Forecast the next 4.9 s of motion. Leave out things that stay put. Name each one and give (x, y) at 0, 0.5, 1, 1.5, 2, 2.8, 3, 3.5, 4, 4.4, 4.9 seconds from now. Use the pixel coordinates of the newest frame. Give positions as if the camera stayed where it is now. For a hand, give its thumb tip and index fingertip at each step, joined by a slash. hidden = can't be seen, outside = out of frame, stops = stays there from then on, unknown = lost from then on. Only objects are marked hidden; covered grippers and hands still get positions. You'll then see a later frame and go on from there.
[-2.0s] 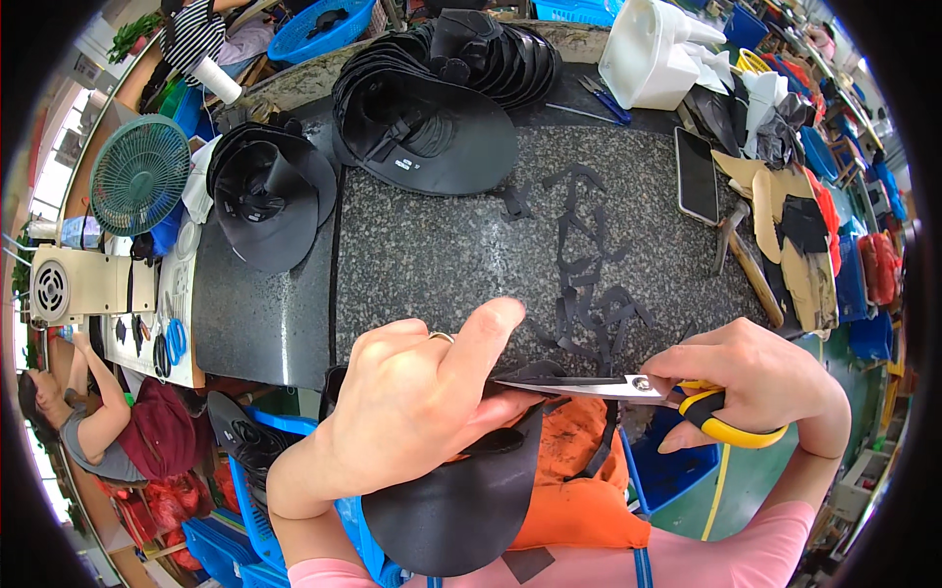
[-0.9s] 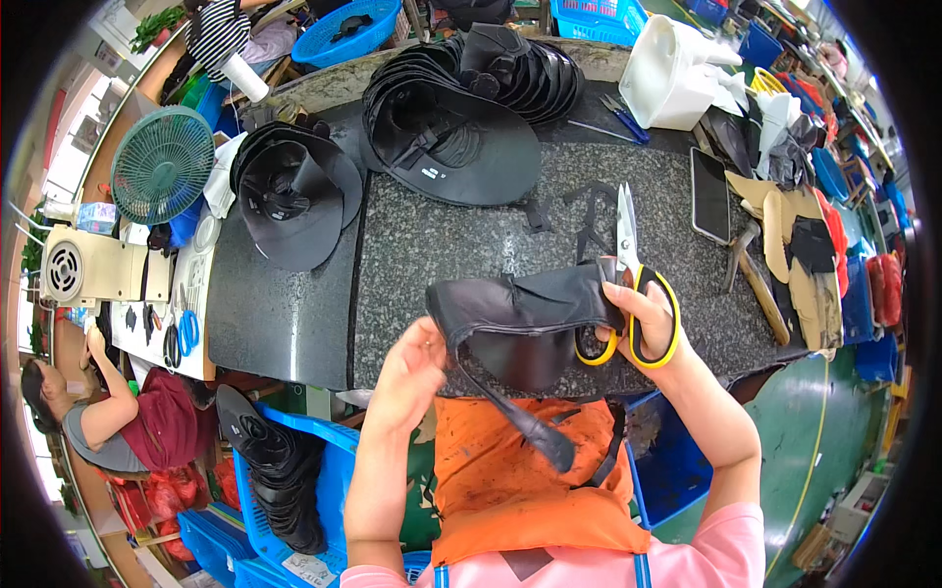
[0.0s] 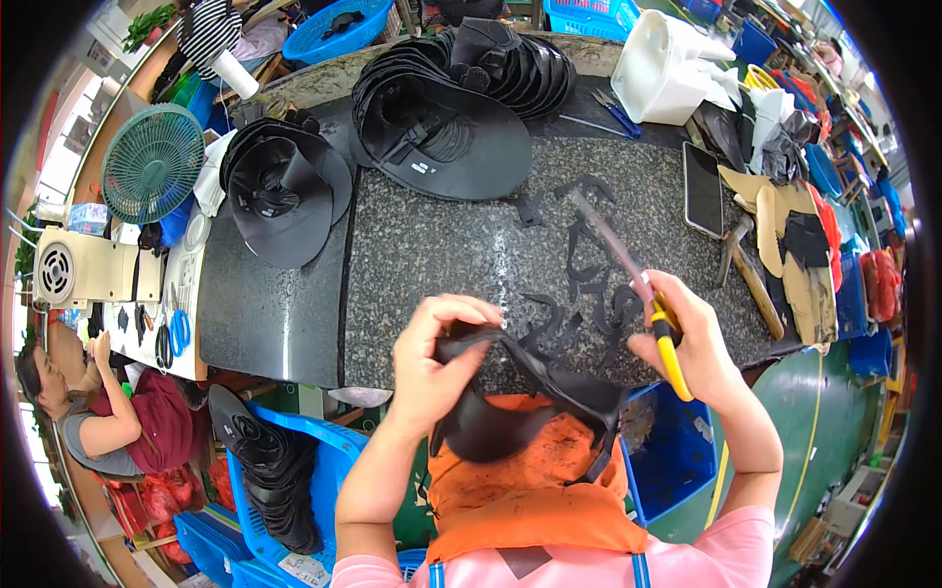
yellow-handled scissors: (646, 294) (612, 355) (618, 376) (623, 387) (620, 345) (629, 324) (633, 329) (643, 332) (668, 296) (636, 333) (643, 338)
black leather shoe upper: (508, 394) (516, 440) (520, 450) (519, 464) (498, 351) (464, 301) (485, 315) (509, 302) (516, 312) (520, 331) (539, 344)
left hand: (481, 337)/(479, 321) (497, 365)/(498, 351) (508, 378)/(509, 364) (518, 388)/(522, 375) (489, 372)/(450, 321) (521, 365)/(527, 327) (535, 371)/(543, 330) (451, 335)/(435, 274) (483, 286)/(515, 295) (485, 311)/(524, 285) (514, 344)/(544, 310)
right hand: (626, 344)/(639, 285) (635, 389)/(624, 333) (636, 428)/(620, 364) (636, 434)/(619, 371) (628, 389)/(621, 326) (631, 353)/(636, 287) (645, 353)/(646, 288) (669, 332)/(651, 294) (652, 350)/(665, 287) (635, 370)/(658, 302) (646, 362)/(666, 300)

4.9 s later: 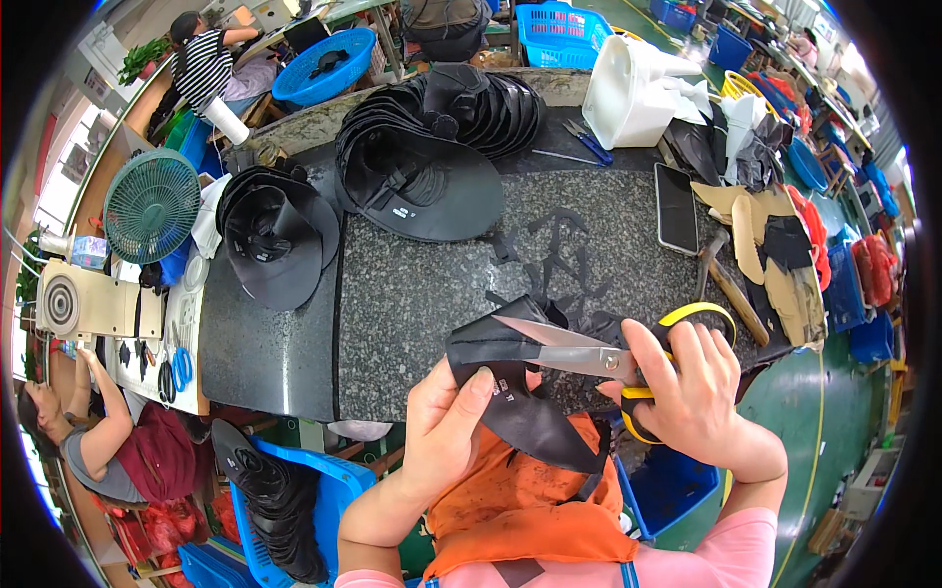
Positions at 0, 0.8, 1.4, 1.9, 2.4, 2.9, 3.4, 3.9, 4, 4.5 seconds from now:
yellow-handled scissors: (612, 362) (612, 350) (555, 280) (510, 289) (545, 302) (558, 300) (583, 308) (551, 262) (526, 242) (495, 297)
black leather shoe upper: (508, 375) (485, 326) (485, 357) (302, 335) (273, 247) (282, 220) (281, 234) stops
black leather shoe upper: (424, 185) (424, 185) (424, 185) (424, 185) (424, 185) (424, 185) (424, 185) (469, 254) (500, 307) (511, 346)
left hand: (484, 376)/(512, 344) (506, 394)/(514, 375) (431, 356)/(440, 318) (275, 273)/(277, 254) (254, 207)/(257, 192) (241, 194)/(247, 175) (292, 188)/(285, 153) (412, 233)/(403, 212) (444, 252)/(441, 223) (453, 301)/(465, 307)
right hand: (619, 384)/(630, 324) (624, 374)/(621, 314) (550, 317)/(541, 276) (500, 329)/(500, 282) (542, 330)/(543, 293) (555, 333)/(557, 296) (578, 332)/(583, 296) (540, 305)/(565, 244) (532, 289)/(542, 222) (522, 298)/(519, 267)

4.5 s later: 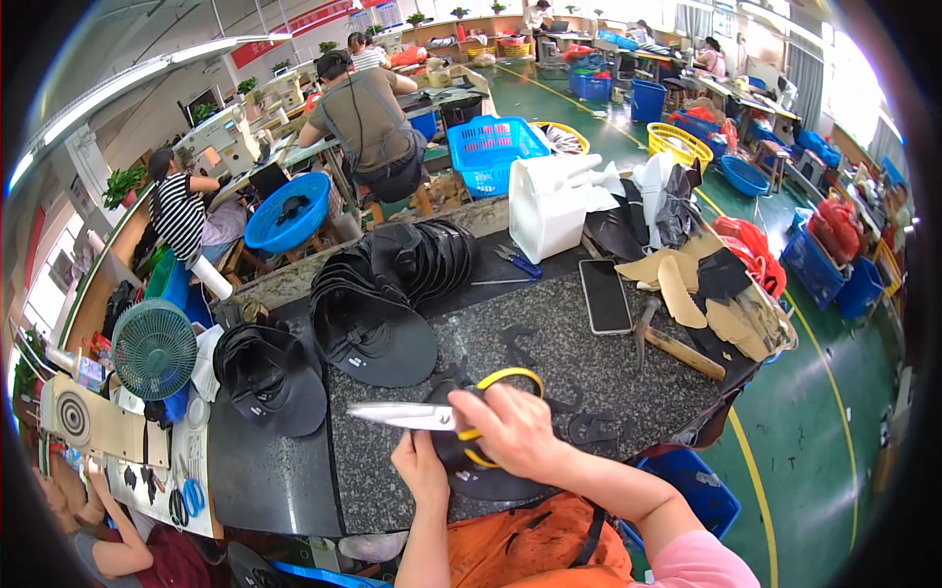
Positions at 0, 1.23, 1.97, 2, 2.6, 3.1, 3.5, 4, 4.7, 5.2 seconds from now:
yellow-handled scissors: (449, 417) (517, 409) (540, 448) (539, 450) (549, 451) (545, 465) (554, 475) (574, 478) stops
black leather shoe upper: (483, 453) (457, 450) (473, 471) (476, 474) (477, 501) (512, 525) (494, 539) (452, 564) (441, 580) (437, 574)
left hand: (424, 425)/(436, 429) (458, 465)/(454, 433) (475, 492)/(478, 462) (478, 492)/(481, 463) (475, 468)/(482, 435) (479, 465)/(488, 459) (476, 479)/(482, 469) (467, 497)/(472, 476) (466, 509)/(451, 498) (473, 515)/(441, 495)
right hand: (472, 414)/(461, 392) (510, 452)/(507, 399) (564, 452)/(534, 419) (562, 451)/(531, 419) (558, 476)/(542, 437) (541, 506)/(526, 469) (563, 516)/(546, 485) (584, 521)/(566, 483) (600, 514)/(576, 476) (612, 512)/(585, 472)

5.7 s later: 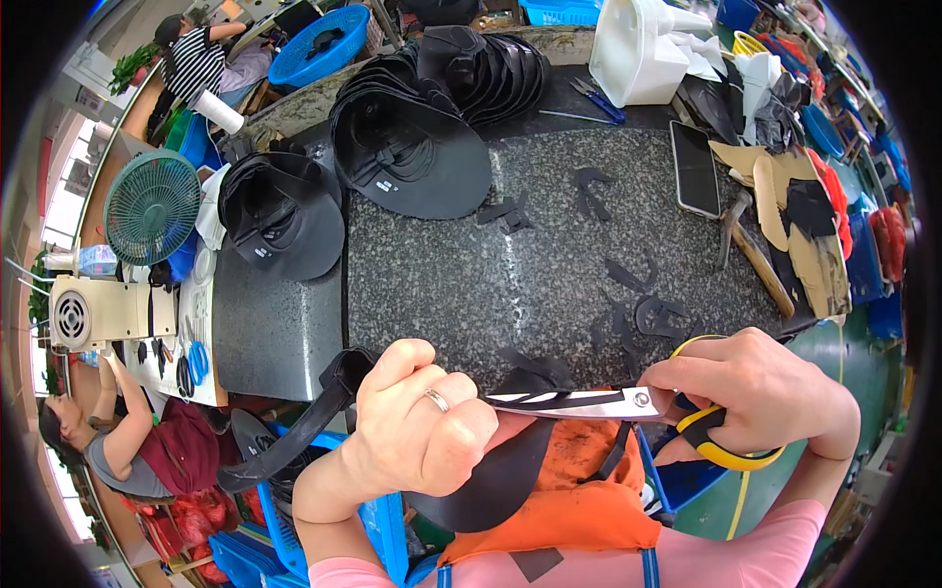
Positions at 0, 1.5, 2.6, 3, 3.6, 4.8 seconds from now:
yellow-handled scissors: (640, 400) (514, 286) (567, 340) (590, 370) (604, 400) (607, 370)
black leather shoe upper: (478, 470) (508, 388) (498, 404) (499, 431) (506, 447) (503, 389)
left hand: (512, 413)/(446, 443) (487, 352)/(496, 302) (502, 361)/(491, 349) (497, 380)/(480, 362) (507, 386)/(484, 373) (467, 369)/(440, 348)
right hand: (667, 456)/(655, 389) (517, 350)/(519, 284) (574, 380)/(574, 330) (619, 391)/(599, 352) (611, 433)/(591, 398) (636, 396)/(605, 358)

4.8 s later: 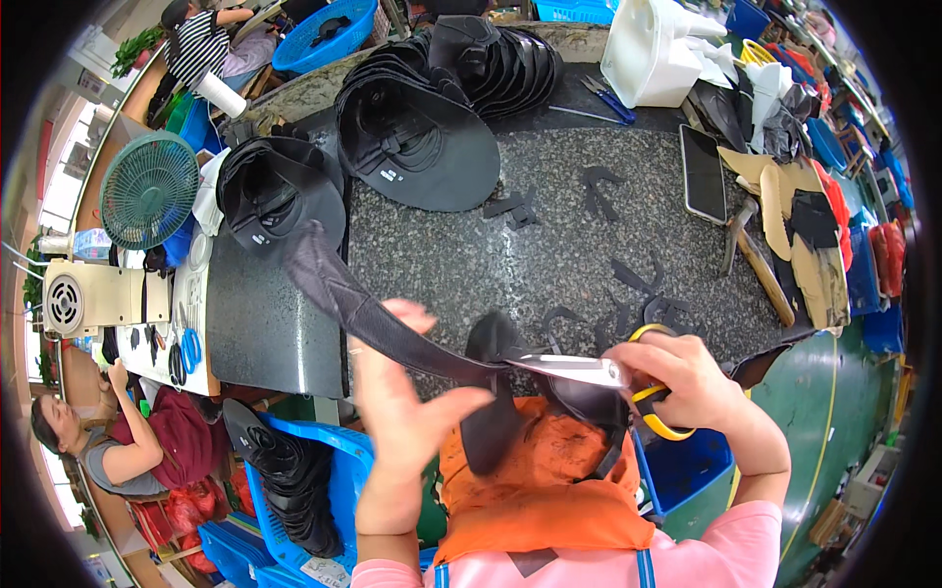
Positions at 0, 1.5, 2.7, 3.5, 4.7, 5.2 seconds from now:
yellow-handled scissors: (611, 372) (669, 355) (659, 345) (662, 360) (647, 376) (632, 253)
black leather shoe upper: (508, 390) (524, 320) (505, 359) (510, 362) (552, 377) (552, 406)
left hand: (471, 368)/(444, 345) (461, 377)/(453, 325) (475, 351)/(519, 335) (475, 346)/(521, 344) (546, 390)/(574, 367) (533, 433)/(549, 411)
right hand: (638, 398)/(610, 360) (705, 351)/(687, 313) (663, 381)/(675, 313) (689, 379)/(685, 315) (679, 385)/(658, 326) (627, 320)/(606, 255)

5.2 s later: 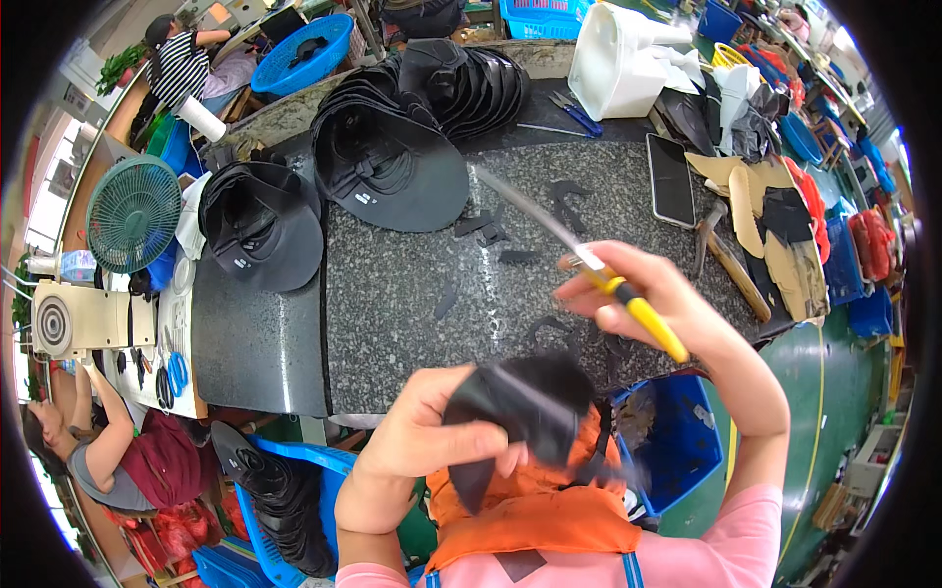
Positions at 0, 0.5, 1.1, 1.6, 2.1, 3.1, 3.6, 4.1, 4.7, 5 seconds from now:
yellow-handled scissors: (595, 266) (526, 248) (511, 287) (562, 300) (537, 245) (579, 223) (563, 231) (587, 334) (594, 346) (596, 362)
black leather shoe upper: (523, 412) (471, 350) (276, 247) (287, 221) (260, 230) stops
black leather shoe upper: (393, 171) (393, 171) (393, 171) (393, 171) (403, 213) (505, 312) (498, 347) (449, 355) (468, 373) (484, 383)
left hand: (504, 437)/(520, 417) (419, 351)/(412, 324) (218, 232)/(195, 216) (253, 195)/(238, 151) (338, 198)/(326, 177) (479, 341)/(457, 314) (502, 410)/(499, 369) (451, 385)/(452, 348) (484, 404)/(493, 374) (503, 414)/(515, 383)
right hand: (593, 329)/(571, 269) (511, 299)/(500, 250) (497, 321)/(493, 278) (553, 325)/(552, 287) (526, 295)/(538, 232) (527, 301)/(528, 239) (533, 291)/(519, 241) (597, 353)/(592, 295) (613, 349)/(585, 297) (623, 354)/(587, 310)

